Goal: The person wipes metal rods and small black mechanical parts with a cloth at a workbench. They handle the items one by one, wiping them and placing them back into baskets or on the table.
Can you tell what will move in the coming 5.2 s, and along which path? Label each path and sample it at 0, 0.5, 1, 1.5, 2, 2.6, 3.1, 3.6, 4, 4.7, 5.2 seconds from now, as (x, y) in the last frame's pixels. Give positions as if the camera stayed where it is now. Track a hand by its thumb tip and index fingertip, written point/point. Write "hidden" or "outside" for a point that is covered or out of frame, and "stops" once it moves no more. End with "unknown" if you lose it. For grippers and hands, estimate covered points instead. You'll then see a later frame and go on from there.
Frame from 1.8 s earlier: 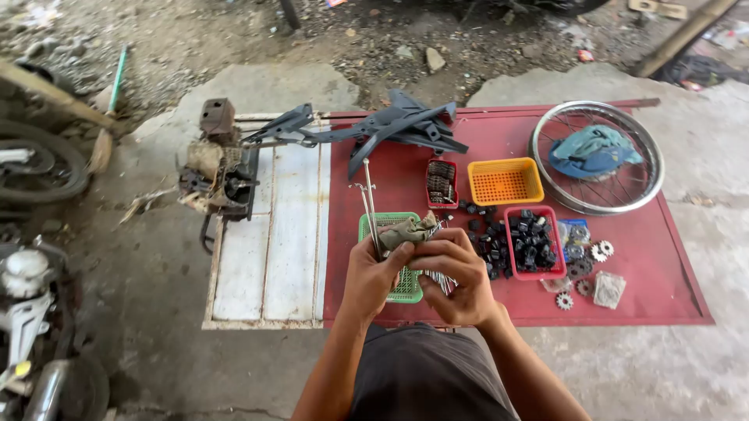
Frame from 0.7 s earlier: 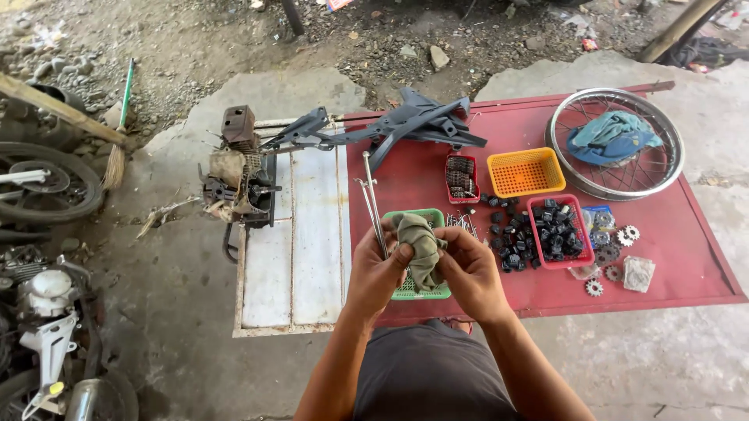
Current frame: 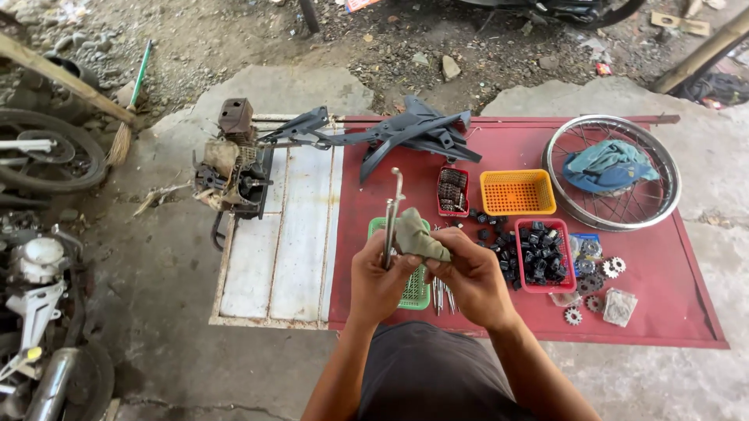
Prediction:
olive green cloth: (418, 237) (409, 238) (391, 260) (415, 252) (426, 271) (395, 250) (416, 254) (414, 253) (385, 263) (451, 264) (451, 233)
bunch of metal spokes: (392, 219) (365, 214) (352, 235) (390, 256) (380, 255) (339, 258) (399, 254) (383, 265) (356, 268) (416, 279) (396, 290)
single metal spoke: hidden hidden hidden hidden (394, 234) (370, 222) (428, 218) (430, 220) (407, 215) (463, 228) (428, 264)
left hand: (418, 256)/(411, 235) (393, 244)/(396, 232) (380, 267)/(389, 256) (406, 272)/(409, 268) (383, 275)/(401, 281) (346, 275)/(364, 288) (410, 267)/(411, 300) (394, 283)/(402, 299) (391, 285)/(388, 296) (456, 309)/(446, 305) (422, 323)/(419, 324)
right hand: (426, 258)/(418, 238) (434, 243)/(419, 251) (395, 266)/(398, 242) (404, 255)/(407, 240) (411, 258)/(410, 246) (394, 229)/(395, 221) (438, 246)/(427, 215) (420, 246)/(408, 239) (386, 258)/(373, 262) (458, 255)/(447, 263) (464, 223)/(451, 228)

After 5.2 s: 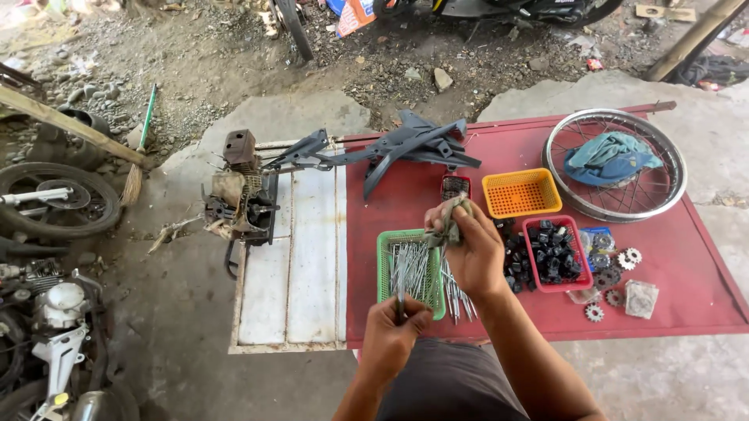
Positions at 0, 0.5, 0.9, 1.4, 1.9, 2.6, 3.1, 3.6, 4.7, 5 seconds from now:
olive green cloth: (447, 222) (415, 268) (439, 276) (503, 231) (460, 226) (501, 260) (525, 233) (473, 255) (499, 234) (443, 210)
bunch of metal spokes: (400, 287) (383, 296) (403, 262) (450, 285) (427, 280) (435, 295) (470, 273) (445, 264) (438, 272) (421, 238)
single metal spoke: (428, 256) (435, 257) (478, 236) (489, 251) (446, 258) (472, 290) (525, 232) (470, 219) (495, 241) (445, 186)
left hand: (429, 318)/(426, 319) (400, 323)/(401, 322) (436, 299)/(420, 300) (476, 315)/(476, 313) (438, 306)/(446, 308) (440, 320)/(441, 324) (481, 296)/(493, 293) (471, 292)/(476, 281) (457, 301)/(450, 298) (445, 258)/(445, 262)
right hand: (460, 210)/(447, 216) (429, 263)/(415, 262) (439, 274)/(427, 274) (513, 218)/(501, 222) (467, 214)/(454, 220) (520, 254)/(507, 248) (532, 224)/(517, 228) (472, 257)/(472, 261) (516, 225)/(502, 220) (440, 209)/(434, 213)

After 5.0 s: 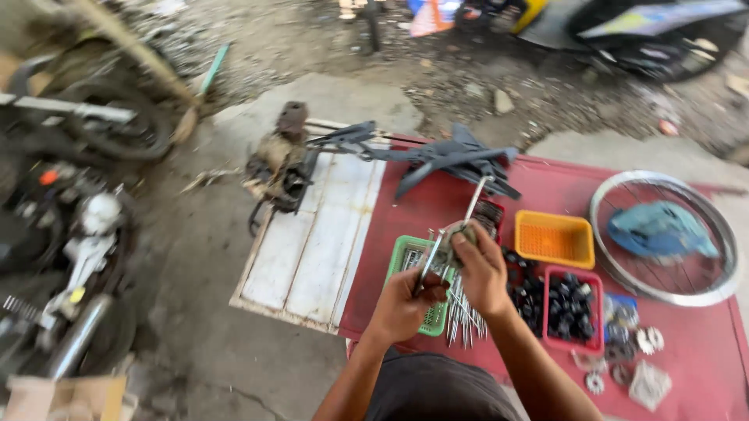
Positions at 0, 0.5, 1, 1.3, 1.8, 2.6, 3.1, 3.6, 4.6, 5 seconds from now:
olive green cloth: (458, 241) (417, 244) (421, 250) (441, 215) (446, 260) (507, 274) (543, 258) (465, 292) (454, 283) (426, 330)
bunch of metal spokes: (429, 262) (396, 284) (388, 270) (416, 270) (409, 284) (458, 302) (477, 317) (433, 302) (400, 270) (398, 287)
single metal spoke: (467, 219) (416, 219) (423, 216) (436, 244) (459, 252) (497, 283) (526, 290) (490, 272) (458, 239) hidden
left hand: (448, 289)/(446, 293) (423, 301)/(423, 299) (430, 291)/(417, 295) (427, 291)/(432, 296) (421, 312)/(417, 318) (486, 340)/(475, 337) (490, 345)/(496, 345) (446, 335)/(446, 333) (402, 278)/(416, 291) (399, 298)/(409, 304)
right hand: (456, 240)/(448, 242) (418, 235)/(407, 240) (423, 245)/(411, 250) (448, 205)/(434, 212) (450, 250)/(438, 253) (512, 268)/(498, 273) (555, 250)/(537, 246) (473, 290)/(467, 286) (439, 279)/(439, 276) (418, 318)/(420, 325)

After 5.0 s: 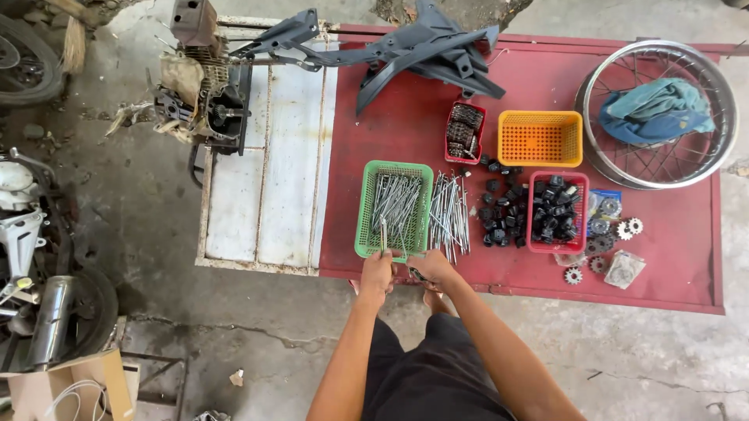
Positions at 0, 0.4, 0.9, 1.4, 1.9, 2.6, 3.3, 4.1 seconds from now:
olive green cloth: (419, 271) (410, 242) (431, 234) (529, 284) (523, 293) (428, 339) (616, 321) (455, 342)
bunch of metal spokes: (384, 237) (360, 215) (411, 221) (540, 265) (456, 275) (401, 293) (487, 328) (409, 319)
left hand: (387, 250)/(398, 254) (356, 235)/(369, 237) (401, 250)/(419, 263) (521, 310)/(533, 334) (458, 304)/(482, 318) (421, 338)/(423, 336) (502, 365)/(501, 394) (437, 347)/(439, 355)
right hand: (410, 261)/(412, 266) (401, 233)/(405, 234) (467, 216)/(446, 200) (540, 276)/(517, 271) (541, 278)/(518, 281) (449, 344)/(428, 315) (646, 304)/(623, 309) (473, 335)/(451, 324)

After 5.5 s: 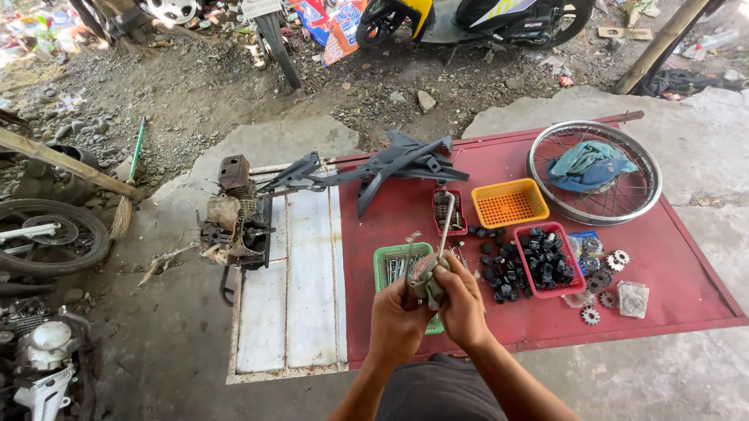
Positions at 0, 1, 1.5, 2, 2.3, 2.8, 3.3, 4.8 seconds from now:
olive green cloth: (428, 278) (477, 255) (470, 244) (437, 289) (484, 242) (437, 267) (432, 268) (431, 277)
bunch of metal spokes: (408, 271) (439, 294) (441, 306) (420, 286) (440, 302) (415, 286) (412, 270) (396, 265)
left hand: (436, 306)/(436, 296) (459, 329)/(455, 335) (448, 330)/(441, 341) (439, 314)/(438, 313) (456, 330)/(457, 334) (431, 312)/(428, 322) (445, 301)/(441, 291) (417, 288)/(422, 299)
right hand: (439, 269)/(426, 264) (491, 244)/(477, 244) (483, 235)/(466, 234) (445, 279)/(428, 280) (497, 235)/(482, 232) (446, 258)/(425, 262) (441, 258)/(427, 260) (429, 271)/(414, 262)

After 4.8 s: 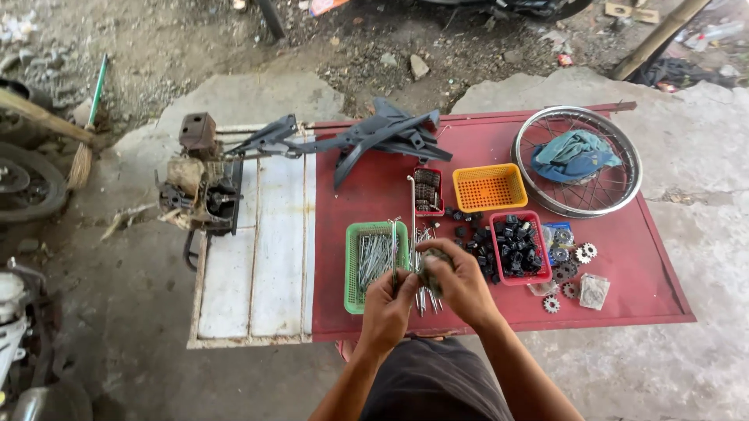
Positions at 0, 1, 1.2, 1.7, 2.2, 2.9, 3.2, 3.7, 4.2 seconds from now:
olive green cloth: (431, 268) (392, 274) (395, 278) (402, 247) (464, 251) (408, 257) (392, 251) (421, 246) (417, 238)
bunch of metal spokes: (396, 253) (358, 254) (353, 249) (405, 235) (472, 228) (414, 226) (398, 222) (428, 214) (415, 206)
left hand: (415, 279)/(420, 290) (356, 271)/(367, 272) (350, 265)/(362, 263) (403, 262)/(413, 271) (450, 272)/(464, 271) (400, 273)/(413, 281) (387, 274)/(398, 271) (420, 264)/(429, 259) (414, 269)/(416, 249)
right hand: (429, 262)/(414, 250) (387, 271)/(391, 272) (389, 273)/(391, 273) (396, 238)/(390, 235) (466, 241)/(454, 242) (411, 245)/(402, 248) (393, 245)/(388, 245) (428, 235)/(417, 236) (418, 227)/(411, 232)

